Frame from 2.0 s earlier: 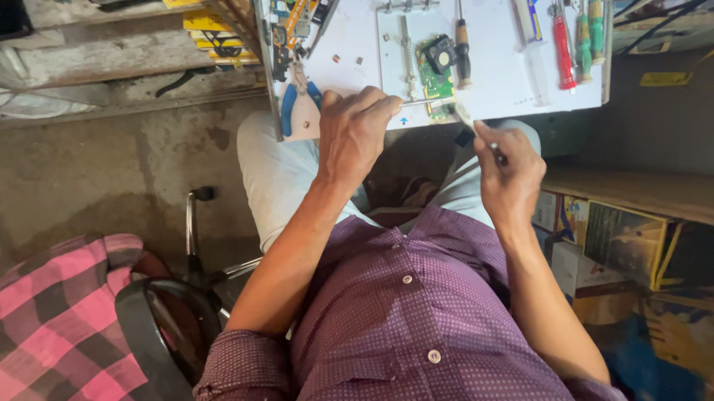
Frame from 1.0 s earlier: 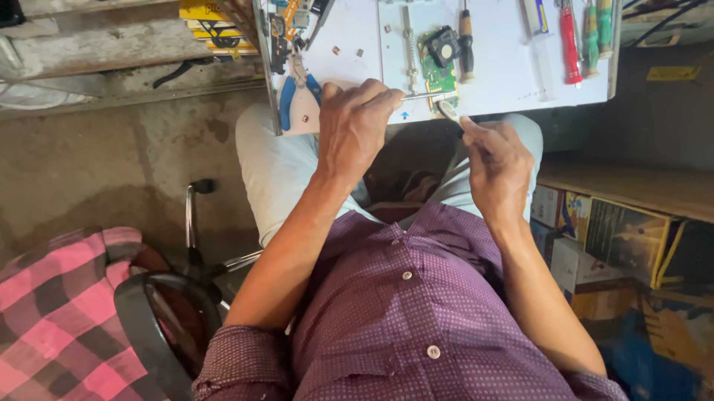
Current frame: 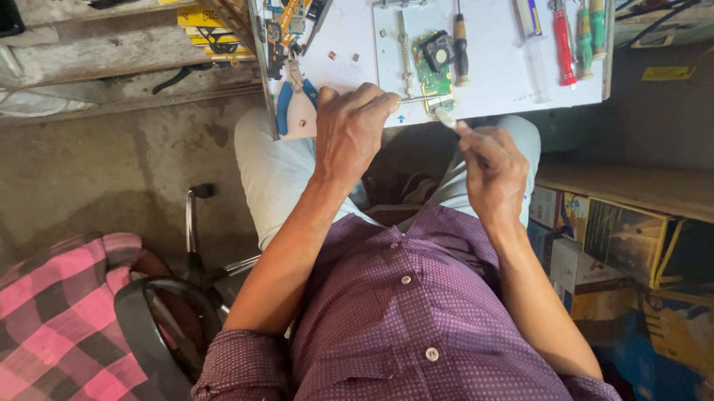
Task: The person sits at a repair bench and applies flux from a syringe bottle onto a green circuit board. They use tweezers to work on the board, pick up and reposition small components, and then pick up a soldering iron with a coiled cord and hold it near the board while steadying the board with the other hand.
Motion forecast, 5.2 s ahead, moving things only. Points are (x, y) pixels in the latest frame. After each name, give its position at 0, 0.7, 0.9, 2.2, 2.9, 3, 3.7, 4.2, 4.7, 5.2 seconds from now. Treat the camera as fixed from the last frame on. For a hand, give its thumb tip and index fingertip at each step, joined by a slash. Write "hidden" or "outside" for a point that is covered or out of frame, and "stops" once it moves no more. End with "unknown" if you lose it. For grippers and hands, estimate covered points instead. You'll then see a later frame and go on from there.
blue and white toothbrush: (459, 129) (524, 74) (513, 7) (491, 15) stops
metal tweezers: (408, 100) (403, 97) (385, 94) (364, 56) (357, 52) (352, 55) (398, 111) (407, 112) stops
flux syringe: (531, 30) (531, 30) (531, 30) (585, 69) (535, 128) (529, 131) (510, 142) (483, 153) (478, 150) (479, 146)
left hand: (390, 107)/(395, 104) (388, 106)/(389, 94) (377, 110)/(375, 94) (365, 82)/(353, 72) (359, 63)/(347, 66) (358, 62)/(345, 64) (398, 121)/(394, 103) (394, 120)/(397, 106) stops
right hand: (467, 146)/(463, 129) (505, 87)/(517, 68) (498, 28)/outside (569, 97)/(568, 86) (523, 169)/(530, 156) (518, 171)/(527, 161) (507, 181)/(508, 173) (489, 185)/(489, 180) (483, 182)/(484, 178) (478, 182)/(482, 177)

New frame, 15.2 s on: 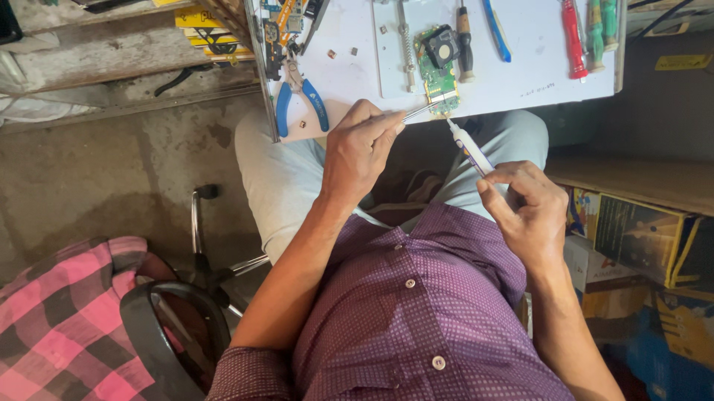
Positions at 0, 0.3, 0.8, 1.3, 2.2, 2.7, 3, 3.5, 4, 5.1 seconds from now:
metal tweezers: (412, 113) (411, 113) (411, 114) (411, 112) (344, 60) (345, 22) (356, 35) stops
flux syringe: (476, 156) (476, 156) (477, 157) (478, 159) (514, 141) (527, 133) (537, 40) outside outside outside
left hand: (399, 125)/(402, 109) (398, 126)/(402, 110) (398, 127)/(401, 111) (398, 126)/(401, 110) (350, 76)/(339, 60) (351, 43)/(342, 29) (360, 50)/(350, 42) (379, 214)/(379, 208) (284, 190)/(278, 184) (308, 179)/(302, 174)
right hand: (482, 183)/(488, 177) (482, 184)/(489, 178) (482, 184)/(489, 179) (485, 188)/(491, 182) (526, 174)/(524, 165) (522, 169)/(524, 157) (527, 87)/(533, 73) (505, 25)/(505, 6) outside outside

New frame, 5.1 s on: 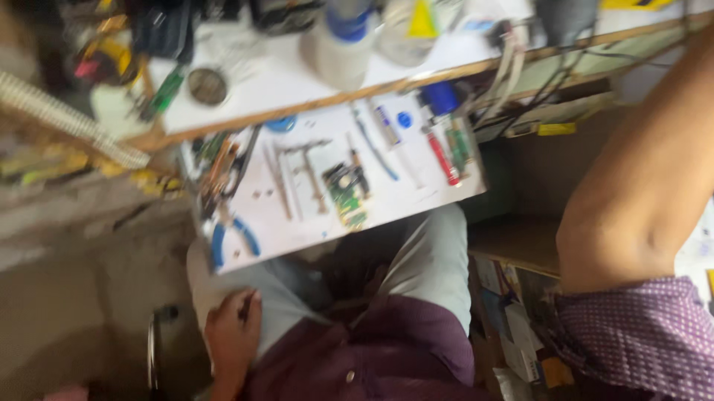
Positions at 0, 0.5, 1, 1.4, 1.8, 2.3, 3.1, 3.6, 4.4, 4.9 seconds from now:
yellow soldering iron: hidden hidden (568, 187) (483, 223) (481, 212) (481, 220) (470, 217) (477, 223) stops
flat metal file: (245, 159) (245, 159) (245, 159) (245, 159) (245, 159) (245, 159) (245, 159) (245, 159) (225, 139) (209, 167)
left hand: (257, 298)/(251, 294) (252, 306)/(247, 304) (262, 302)/(258, 302) (326, 308)/(322, 305) (323, 307)/(319, 304) (323, 310)/(320, 307) (256, 232)/(250, 228) (251, 155)/(240, 153) (236, 134)/(227, 140) (219, 175)/(212, 177)

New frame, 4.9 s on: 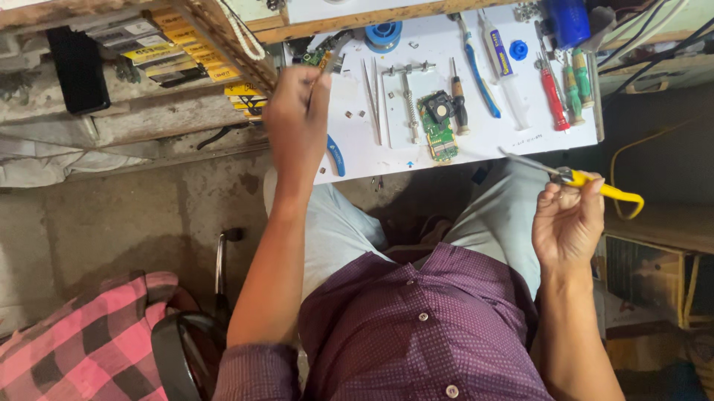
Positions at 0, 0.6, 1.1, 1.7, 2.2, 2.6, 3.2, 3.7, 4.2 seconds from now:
yellow soldering iron: (580, 179) (515, 180) (448, 197) (434, 198) (428, 202) stops
flat metal file: (328, 61) (335, 173) stops
left hand: (324, 81)/(316, 82) (340, 186)/(333, 182) stops
right hand: (602, 181)/(585, 180) (516, 184)/(521, 175) (434, 199)/(443, 187) (416, 199)/(423, 186) stops

